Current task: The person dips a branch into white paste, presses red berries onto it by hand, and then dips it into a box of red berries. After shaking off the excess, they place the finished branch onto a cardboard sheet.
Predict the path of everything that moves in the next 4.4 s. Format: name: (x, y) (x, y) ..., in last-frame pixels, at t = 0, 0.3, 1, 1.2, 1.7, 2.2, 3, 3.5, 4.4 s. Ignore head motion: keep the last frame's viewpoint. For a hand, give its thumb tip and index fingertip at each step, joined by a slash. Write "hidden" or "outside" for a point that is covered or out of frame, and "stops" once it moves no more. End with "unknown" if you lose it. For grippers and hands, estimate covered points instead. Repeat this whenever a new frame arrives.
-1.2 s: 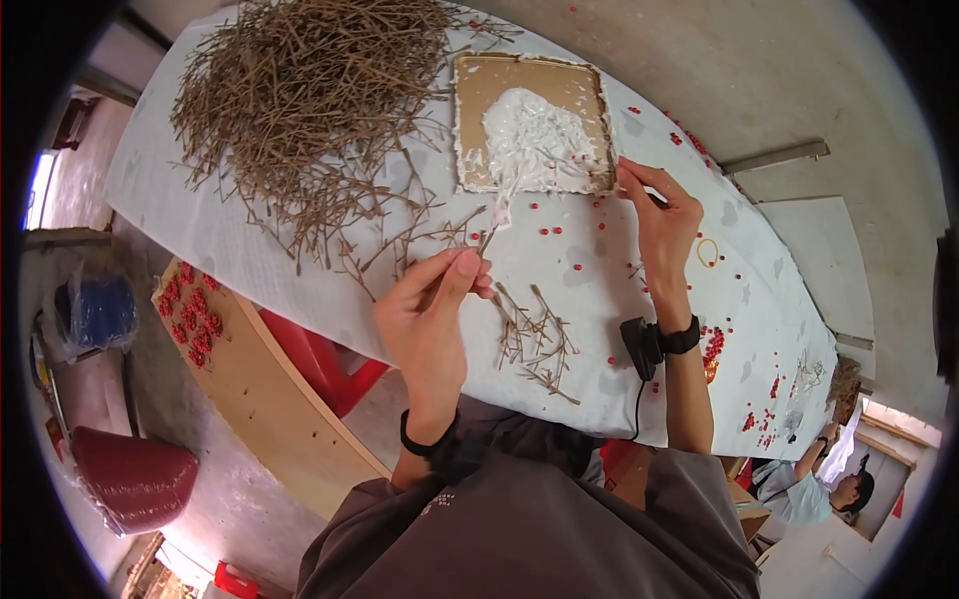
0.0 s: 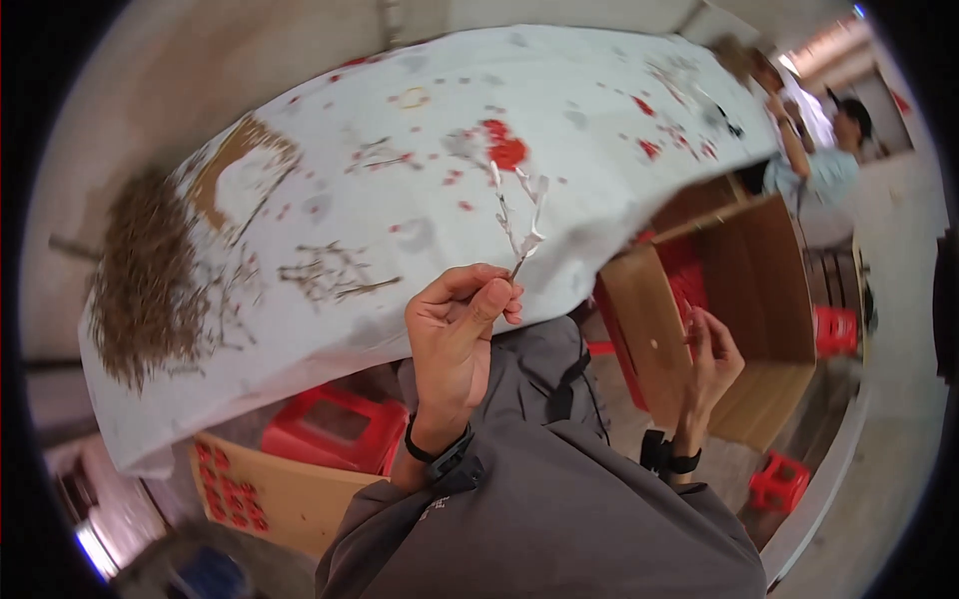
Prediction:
white paste-coated branch: (521, 225) (693, 277) (556, 186) (329, 216) (249, 236) (246, 221) (259, 206) stops
white-coated branch with red berries: (274, 168) (274, 168) (274, 168) (274, 168) (274, 168) (277, 173) (248, 191) (256, 188) (268, 187)
left hand: (489, 286)/(504, 272) (665, 314)/(673, 311) (541, 235)/(556, 247) (348, 259)/(366, 252) (263, 269)/(272, 255) (256, 250)/(266, 235) stops
right hand: (698, 320)/(698, 312) (741, 371)/(743, 359) (683, 236)/(675, 216) (491, 156)/(462, 134) (310, 149)/(300, 141) (310, 149)/(303, 146) (278, 159)/(263, 155) (289, 158)/(270, 156) (303, 155)/(296, 156)

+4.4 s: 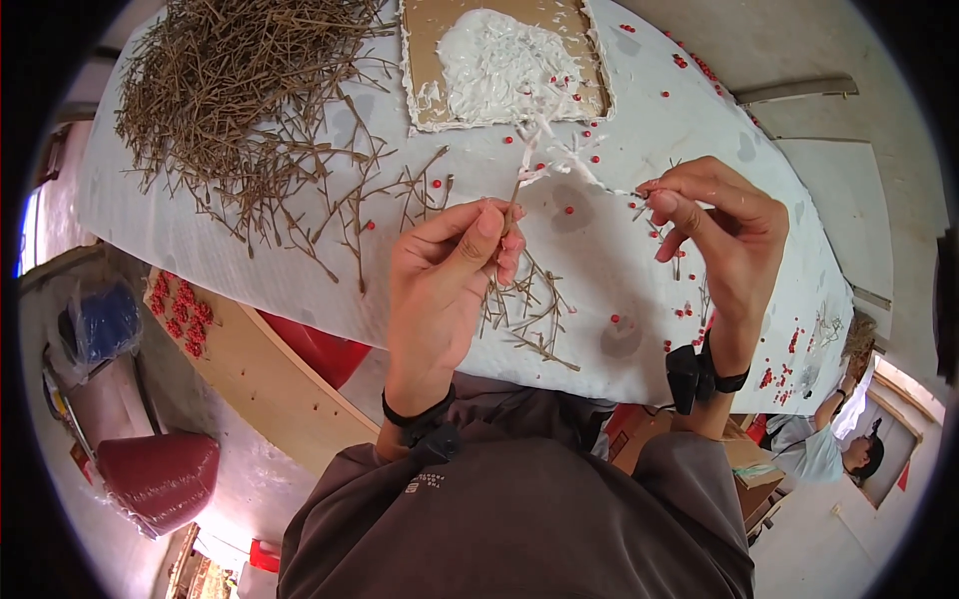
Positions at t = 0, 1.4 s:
white paste-coated branch: (527, 162) (532, 197)
white-coated branch with red berries: (577, 165) (561, 86)
left hand: (482, 214)/(512, 208) (496, 266)/(523, 274)
right hand: (658, 195)/(649, 181) (652, 123)/(655, 132)

